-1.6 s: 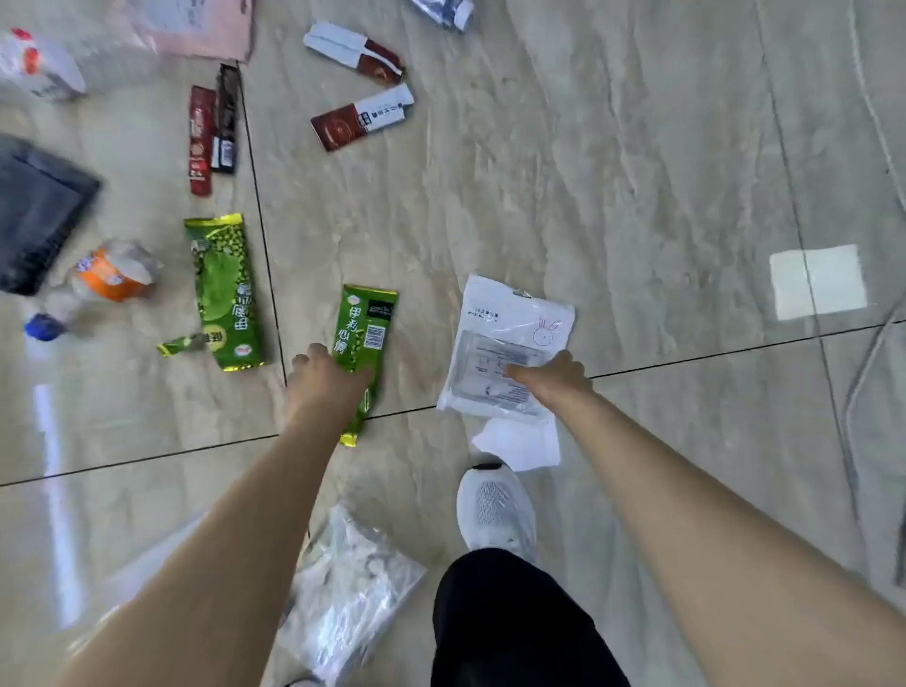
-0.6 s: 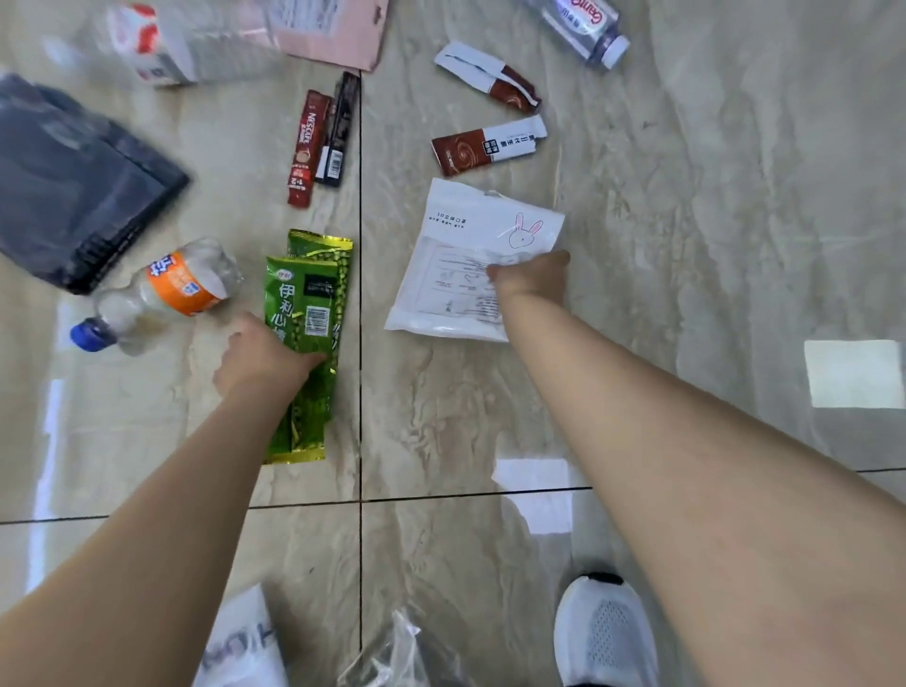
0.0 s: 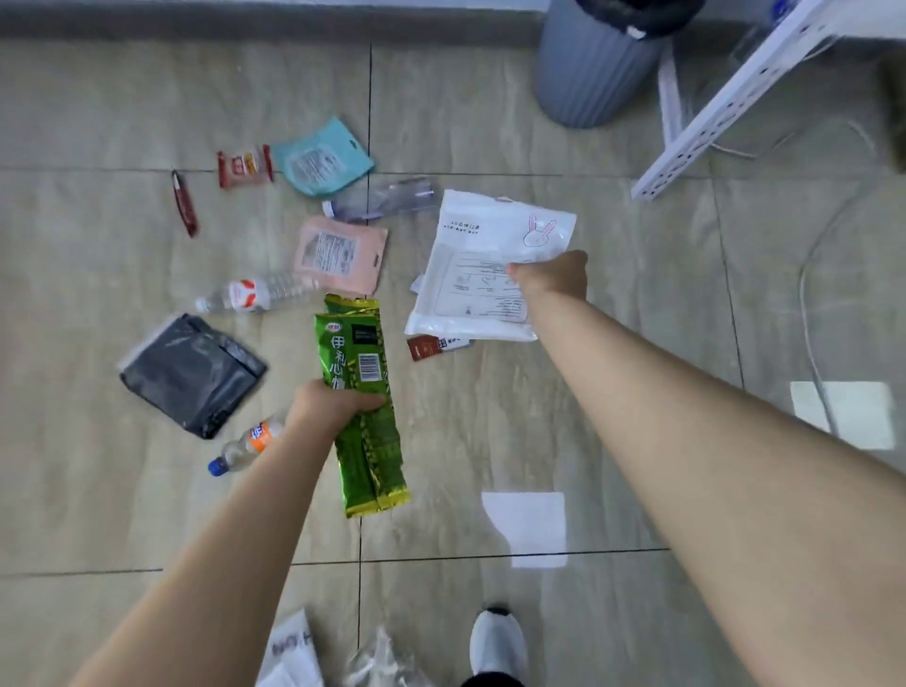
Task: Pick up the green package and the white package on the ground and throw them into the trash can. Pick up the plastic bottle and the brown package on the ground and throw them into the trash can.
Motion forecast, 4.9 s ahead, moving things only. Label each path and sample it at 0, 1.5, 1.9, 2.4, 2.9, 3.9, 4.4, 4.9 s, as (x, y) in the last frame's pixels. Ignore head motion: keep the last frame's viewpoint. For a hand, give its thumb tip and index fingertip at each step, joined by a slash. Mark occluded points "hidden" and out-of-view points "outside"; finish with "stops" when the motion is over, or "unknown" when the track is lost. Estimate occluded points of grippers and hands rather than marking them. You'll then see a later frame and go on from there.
green ice cream wrappers: (362, 405) outside hidden hidden hidden hidden hidden hidden
white package with rabbit print: (488, 268) outside outside hidden hidden hidden hidden hidden
brown and white sachets: (436, 344) (436, 344) (436, 344) (436, 344) (436, 344) (457, 282) (484, 111) outside
clear bottle with purple and red label: (498, 261) (498, 261) (498, 261) (498, 261) (472, 238) (503, 226) (551, 27) outside
left hand: (388, 405)/(359, 400) outside outside (390, 174)/(360, 190) (443, 323)/(429, 307) (438, 275)/(442, 264) (493, 96)/(471, 89) outside
right hand: (513, 258)/(553, 257) outside outside (444, 44)/(471, 67) (464, 247)/(487, 226) (499, 237)/(524, 223) (552, 38)/(577, 40) outside

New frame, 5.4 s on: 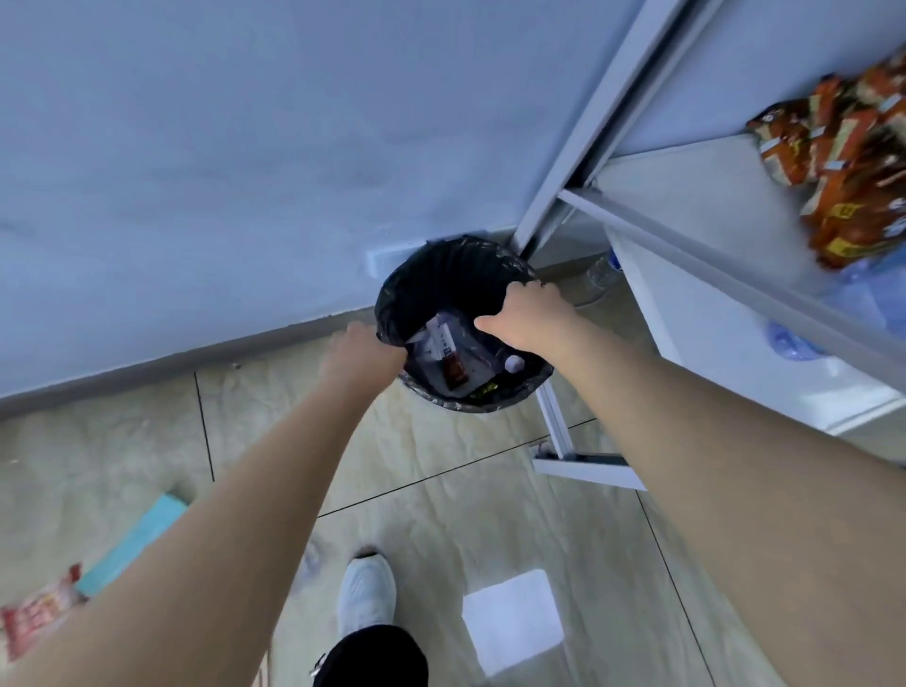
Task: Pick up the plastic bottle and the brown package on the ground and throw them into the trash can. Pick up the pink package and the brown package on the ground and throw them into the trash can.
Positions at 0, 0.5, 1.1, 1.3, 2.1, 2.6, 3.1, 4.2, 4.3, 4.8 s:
pink pouch: outside outside outside outside (260, 681) (258, 516) (484, 285) (474, 328) stops
red and dark brown coffee stick packets: outside outside outside outside outside outside (372, 450) hidden hidden hidden
left hand: (400, 349)/(362, 334) outside/(157, 673) outside outside outside outside (390, 439)/(388, 427) (244, 623)/(203, 595) outside outside
right hand: (477, 314)/(515, 295) (233, 559)/(286, 488) outside outside outside (242, 616)/(252, 585) (531, 281)/(522, 270) (286, 465)/(324, 413) (203, 565)/(254, 494) outside

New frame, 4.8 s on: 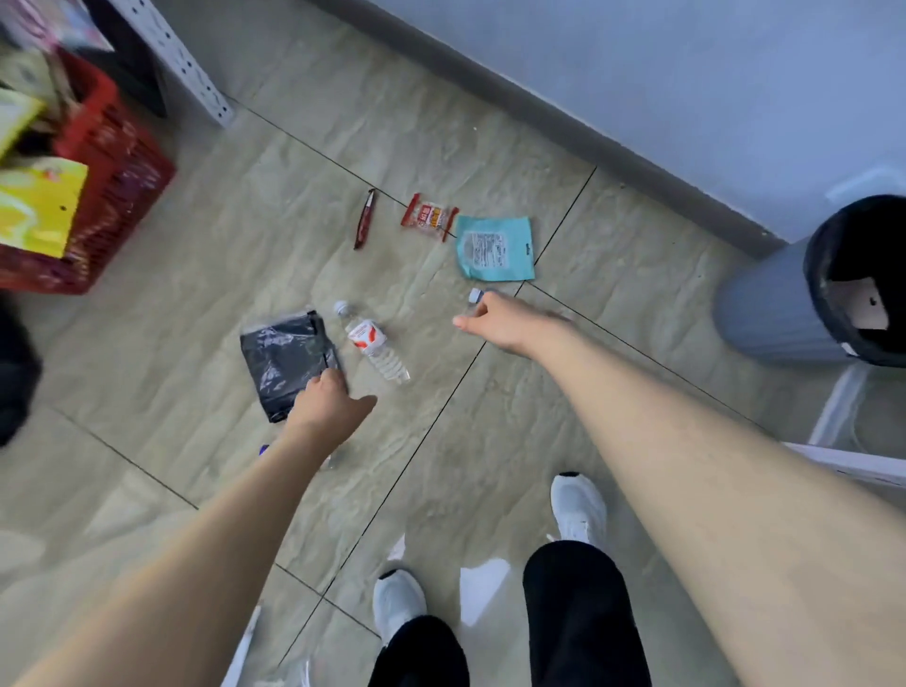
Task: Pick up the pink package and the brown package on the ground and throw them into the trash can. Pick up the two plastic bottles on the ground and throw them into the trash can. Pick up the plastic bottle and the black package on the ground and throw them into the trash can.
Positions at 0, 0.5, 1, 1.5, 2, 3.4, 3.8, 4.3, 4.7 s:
orange-label Fanta bottle with blue cap: (269, 452) (310, 461) (309, 455) (456, 353) (736, 294) hidden hidden hidden hidden
water bottle with red and white label: (372, 343) (364, 338) (378, 355) (608, 245) outside hidden hidden hidden hidden
clear bluish bottle with white cap: (481, 299) (481, 299) (481, 299) (481, 299) (481, 299) (481, 299) (481, 299) (490, 331) (374, 342)
left hand: (372, 395)/(338, 381) (303, 438)/(285, 470) (306, 426)/(294, 449) (504, 351)/(467, 342) outside/(858, 244) (410, 367)/(372, 342) (422, 364)/(401, 350) (381, 347)/(370, 349) (294, 378)/(260, 392)
right hand: (449, 317)/(473, 324) (353, 374)/(386, 348) (368, 388)/(396, 369) (602, 292)/(641, 282) outside (484, 290)/(508, 306) (475, 322)/(496, 310) (477, 341)/(497, 319) (354, 347)/(369, 320)

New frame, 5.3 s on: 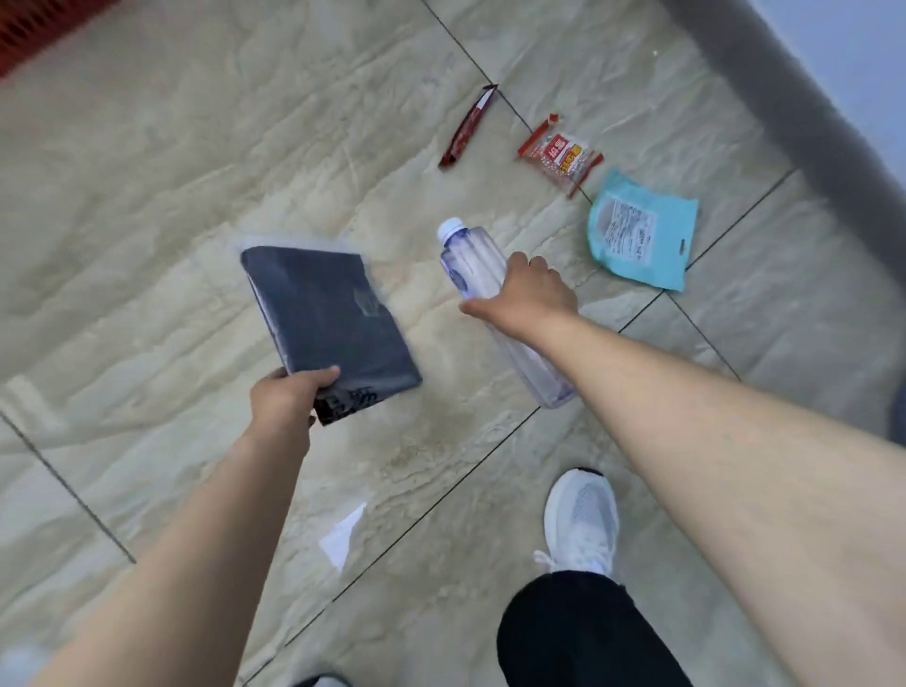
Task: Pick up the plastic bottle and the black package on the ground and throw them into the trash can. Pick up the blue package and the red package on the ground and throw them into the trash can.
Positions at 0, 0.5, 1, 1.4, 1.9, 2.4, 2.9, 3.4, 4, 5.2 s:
clear bluish bottle with white cap: (505, 312) outside outside outside outside stops
black plastic package: (328, 329) (709, 372) outside outside outside stops
light blue pouch: (641, 232) (641, 232) (641, 232) (641, 232) (641, 232) (641, 232) (641, 232) (636, 229) (578, 208) outside
red and clear snack wrapper: (561, 154) (561, 154) (561, 154) (561, 154) (561, 154) (561, 154) (561, 154) (567, 154) (503, 146) outside
dark red stick wrapper: (469, 126) (469, 126) (469, 126) (469, 126) (469, 126) (469, 126) (469, 126) (469, 126) (488, 105) outside
left hand: (341, 371)/(322, 363) (895, 358)/(848, 320) outside outside outside outside (813, 150)/(700, 139) (587, 147)/(534, 150) (498, 126)/(481, 119) outside
right hand: (462, 300)/(510, 267) outside outside outside outside outside outside (652, 227)/(698, 237) (614, 191)/(612, 180) outside

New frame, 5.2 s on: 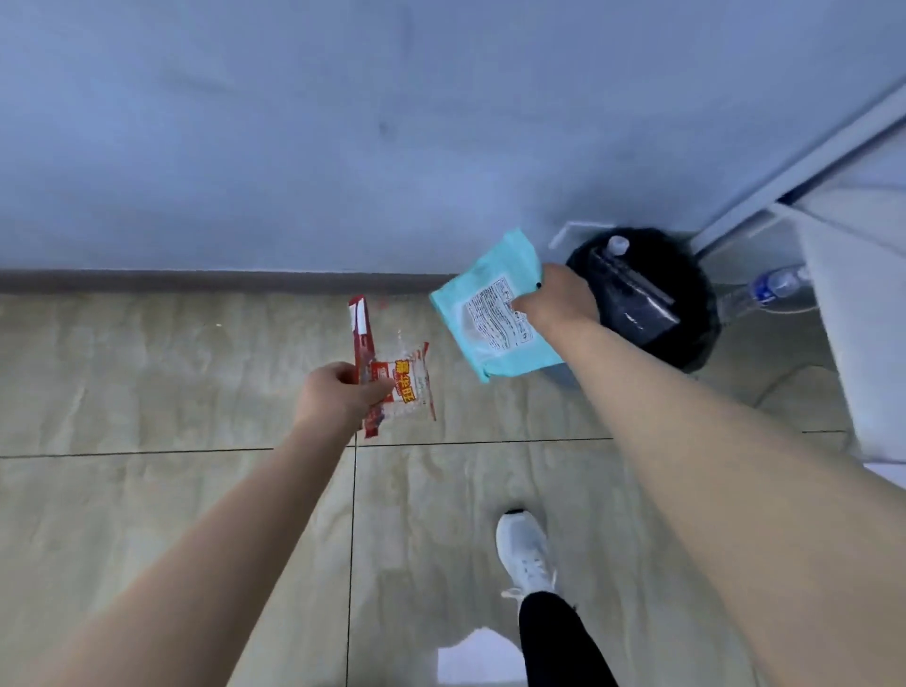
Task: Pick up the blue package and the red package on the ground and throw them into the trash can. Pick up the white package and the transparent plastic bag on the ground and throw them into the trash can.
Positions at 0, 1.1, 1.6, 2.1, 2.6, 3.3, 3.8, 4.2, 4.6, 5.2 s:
light blue pouch: (498, 310) (714, 255) (705, 249) (682, 319) stops
red and clear snack wrapper: (401, 382) (613, 329) hidden hidden hidden hidden hidden hidden hidden hidden
dark red stick wrapper: (365, 363) (604, 297) (611, 310) (616, 319) stops
left hand: (392, 380)/(379, 378) (625, 314)/(594, 313) (637, 313)/(594, 307) (600, 385)/(553, 346) outside outside outside outside outside outside
right hand: (511, 297)/(518, 285) (778, 245)/(767, 243) (749, 255)/(735, 240) (623, 324)/(642, 303) outside outside outside outside outside outside

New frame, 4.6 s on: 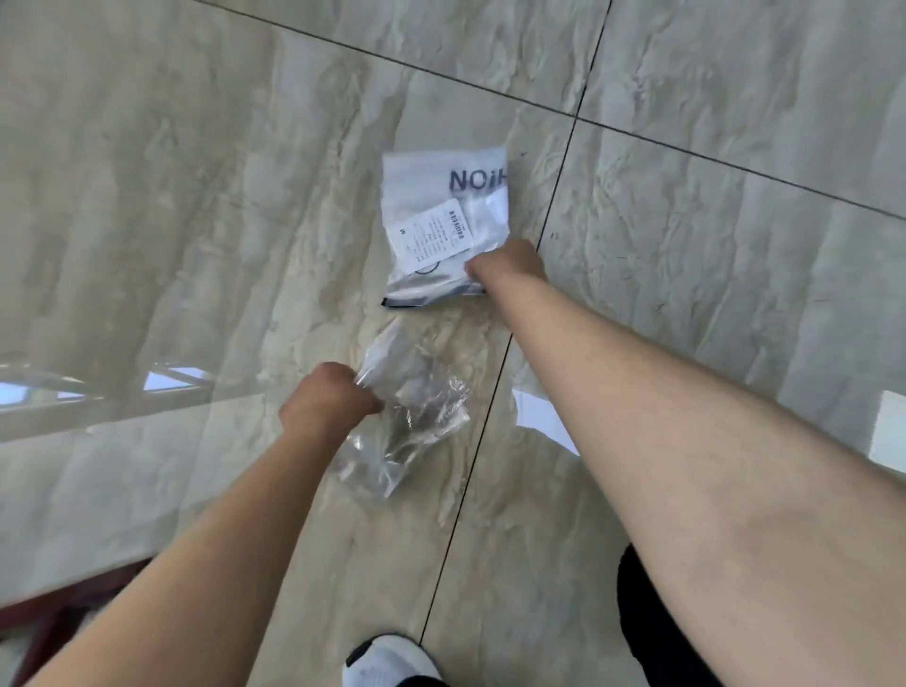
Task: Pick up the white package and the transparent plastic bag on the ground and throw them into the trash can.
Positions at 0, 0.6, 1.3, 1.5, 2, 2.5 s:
white plastic package with lettering: (444, 227) outside hidden hidden outside outside
transparent plastic bag: (399, 411) (501, 209) outside outside outside outside
left hand: (380, 404)/(362, 405) outside unknown
right hand: (474, 262)/(487, 255) outside unknown

